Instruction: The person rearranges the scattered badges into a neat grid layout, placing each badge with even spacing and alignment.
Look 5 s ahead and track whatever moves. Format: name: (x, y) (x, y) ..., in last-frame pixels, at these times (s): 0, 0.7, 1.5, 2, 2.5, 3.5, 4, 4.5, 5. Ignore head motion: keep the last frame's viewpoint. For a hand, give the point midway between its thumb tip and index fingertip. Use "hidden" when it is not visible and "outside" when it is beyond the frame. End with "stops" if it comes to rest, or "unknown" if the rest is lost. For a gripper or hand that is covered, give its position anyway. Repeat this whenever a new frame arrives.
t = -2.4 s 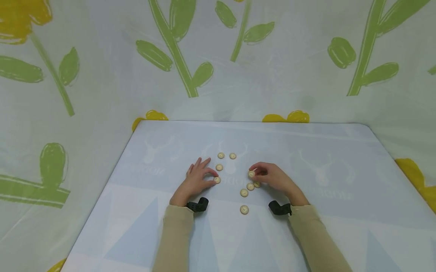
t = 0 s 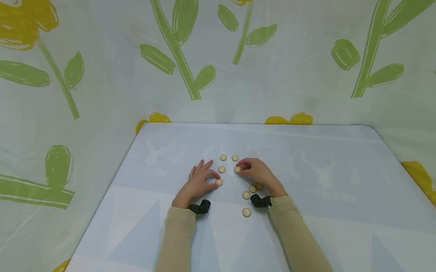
right hand: (236, 170) (233, 171) (234, 172) (234, 171) (235, 172) (237, 170) (239, 170) (245, 178) (254, 179)

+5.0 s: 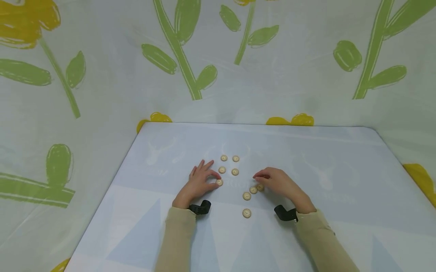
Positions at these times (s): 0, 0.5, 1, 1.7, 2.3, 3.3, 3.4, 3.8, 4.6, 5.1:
round cream badge: (260, 187) (260, 187) (261, 188) (260, 185) (260, 184) (248, 178) (246, 180) (240, 182) (234, 184) (234, 184)
right hand: (255, 180) (259, 185) (260, 189) (259, 189) (259, 187) (247, 180) (245, 182) (238, 184) (234, 186) (233, 186)

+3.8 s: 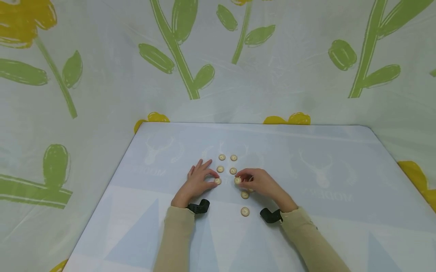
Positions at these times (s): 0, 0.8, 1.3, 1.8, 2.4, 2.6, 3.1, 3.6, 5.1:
right hand: (236, 183) (232, 185) (231, 185) (233, 185) (232, 185) (233, 182) (239, 177) (245, 178) (252, 190)

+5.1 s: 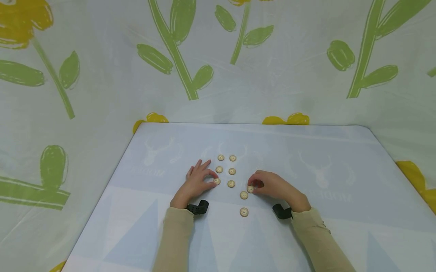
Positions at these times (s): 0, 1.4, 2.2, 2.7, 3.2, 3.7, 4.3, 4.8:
round cream badge: (251, 189) (250, 188) (250, 174) (247, 164) (246, 159) stops
right hand: (250, 191) (249, 191) (249, 175) (246, 166) (246, 160) stops

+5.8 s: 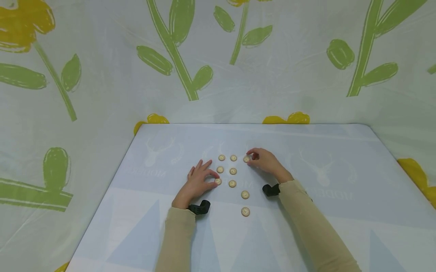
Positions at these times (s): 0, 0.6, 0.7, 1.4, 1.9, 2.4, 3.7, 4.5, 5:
right hand: (247, 159) (251, 162) (251, 163) (245, 181) (243, 191) (242, 197) (241, 199) (242, 196) (243, 192)

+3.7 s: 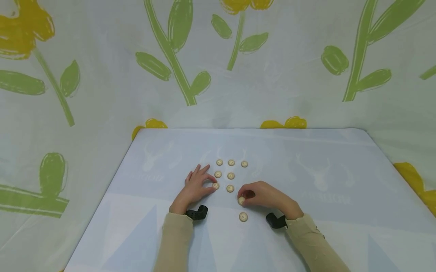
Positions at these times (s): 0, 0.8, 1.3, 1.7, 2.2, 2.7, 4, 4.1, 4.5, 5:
round cream badge: (241, 200) (242, 197) (242, 194) (243, 190) (244, 185) (245, 178) stops
right hand: (240, 203) (240, 200) (241, 197) (243, 192) (244, 186) (244, 180) stops

